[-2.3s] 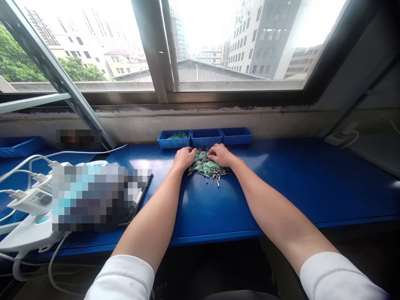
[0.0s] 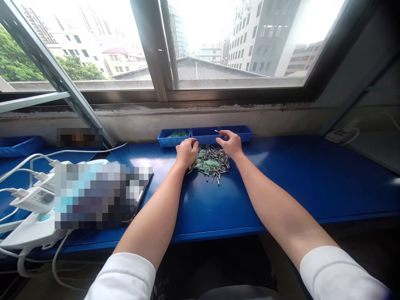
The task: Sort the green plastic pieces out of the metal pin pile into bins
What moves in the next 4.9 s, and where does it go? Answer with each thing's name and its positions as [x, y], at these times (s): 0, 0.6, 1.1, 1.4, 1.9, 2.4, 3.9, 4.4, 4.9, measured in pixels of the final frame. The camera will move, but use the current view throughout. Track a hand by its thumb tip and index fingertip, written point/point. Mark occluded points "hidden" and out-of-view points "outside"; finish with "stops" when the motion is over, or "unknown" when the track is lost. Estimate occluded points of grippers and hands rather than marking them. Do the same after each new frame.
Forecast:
metal pin: hidden hidden hidden hidden hidden hidden [205, 147] [221, 133] hidden
left hand: [197, 143]/[198, 141] [192, 147]/[193, 147] [199, 149]/[195, 147] [201, 150]/[197, 147] [196, 148]/[193, 147] [200, 148]/[198, 148] [200, 148]/[204, 149] [195, 145]/[196, 143] [196, 148]/[197, 146]
right hand: [218, 139]/[219, 134] [224, 145]/[230, 130] [213, 150]/[215, 147] [211, 152]/[211, 152] [210, 152]/[215, 151] [210, 151]/[213, 154] [206, 142]/[208, 147] [222, 134]/[224, 131] [221, 136]/[226, 131]

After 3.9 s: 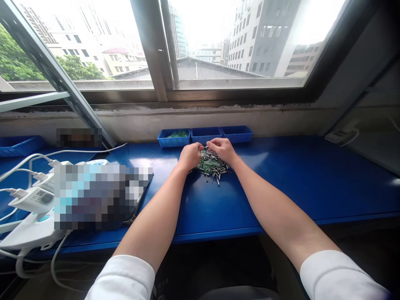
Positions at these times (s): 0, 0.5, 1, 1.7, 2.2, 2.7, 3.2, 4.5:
metal pin: [205, 148] [222, 134] hidden hidden hidden hidden hidden hidden
left hand: [200, 148]/[204, 149] [195, 145]/[197, 144] [196, 148]/[197, 146] [200, 151]/[198, 148] [200, 150]/[197, 147] [207, 151]/[209, 149] [205, 150]/[207, 150] [200, 150]/[201, 150]
right hand: [207, 143]/[208, 147] [222, 134]/[224, 131] [221, 136]/[226, 132] [210, 153]/[210, 153] [209, 151]/[211, 153] [207, 150]/[209, 151] [208, 150]/[208, 150] [215, 150]/[214, 150]

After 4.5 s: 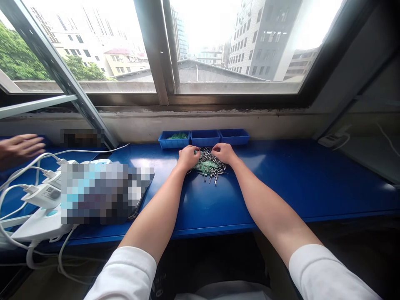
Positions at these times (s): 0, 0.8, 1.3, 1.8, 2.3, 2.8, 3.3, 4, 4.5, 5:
metal pin: hidden hidden hidden hidden [206, 150] [214, 137] hidden hidden hidden hidden
left hand: [199, 152]/[200, 151] [201, 152]/[203, 150] [204, 153]/[208, 149] [205, 152]/[208, 151] [203, 150]/[204, 151] [194, 148]/[194, 147] [199, 150]/[197, 148] [202, 154]/[200, 152] [200, 151]/[202, 152] [207, 152]/[207, 152]
right hand: [213, 151]/[212, 152] [208, 155]/[208, 155] [207, 151]/[206, 152] [205, 151]/[206, 144] [207, 150]/[207, 151] [213, 144]/[213, 136] [212, 148]/[214, 134] [206, 155]/[208, 155] [208, 148]/[210, 152] [207, 143]/[215, 156]

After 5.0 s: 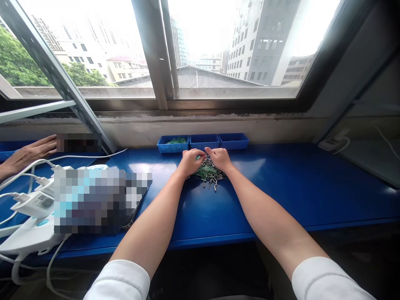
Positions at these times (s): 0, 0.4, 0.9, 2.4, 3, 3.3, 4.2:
metal pin: hidden [207, 150] [213, 145] hidden hidden hidden hidden
left hand: [206, 157]/[206, 157] [201, 155]/[203, 156] [197, 152]/[195, 148] [200, 156]/[196, 155] [198, 157]/[196, 155] [197, 156]/[194, 152] [202, 154]/[203, 152]
right hand: [206, 148]/[214, 161] [209, 144]/[207, 153] [216, 141]/[212, 149] [204, 160]/[205, 159] [203, 161]/[204, 159] [204, 162]/[204, 162] [207, 148]/[214, 159]

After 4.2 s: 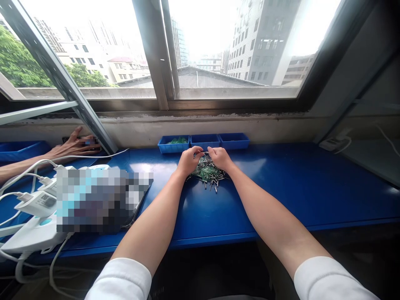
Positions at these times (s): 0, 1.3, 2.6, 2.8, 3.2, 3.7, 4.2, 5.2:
metal pin: [206, 152] [228, 137] hidden hidden hidden hidden hidden hidden
left hand: [203, 153]/[203, 152] [190, 153]/[190, 148] [195, 154]/[197, 152] [196, 155]/[197, 152] [196, 156]/[199, 154] [197, 156]/[199, 155] [198, 154]/[200, 152] [200, 153]/[199, 149]
right hand: [208, 147]/[215, 158] [235, 135]/[227, 138] [204, 162]/[202, 161] [204, 161]/[203, 162] [204, 161]/[201, 163] [203, 161]/[202, 163] [208, 152]/[203, 150] [212, 148]/[211, 147]

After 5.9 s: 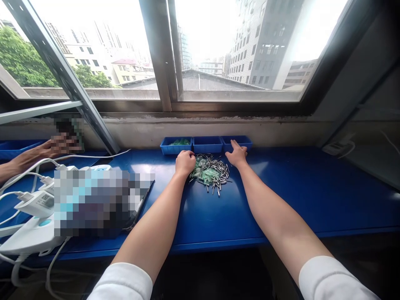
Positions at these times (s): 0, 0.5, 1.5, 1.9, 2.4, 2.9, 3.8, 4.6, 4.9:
metal pin: hidden hidden hidden [210, 156] [207, 155] [227, 139] hidden hidden hidden
left hand: [192, 156]/[195, 156] [193, 157]/[193, 155] [201, 157]/[202, 151] [207, 159]/[208, 159] [202, 156]/[203, 156] [191, 157]/[189, 154] [194, 157]/[192, 157] [198, 159]/[195, 158] [198, 156]/[196, 153]
right hand: [227, 153]/[230, 141] [224, 156]/[218, 154] [215, 154]/[214, 152] [211, 152]/[212, 153] [211, 155]/[211, 156] [224, 152]/[227, 142] [222, 155]/[226, 143] [209, 161]/[208, 163] [210, 158]/[208, 160]

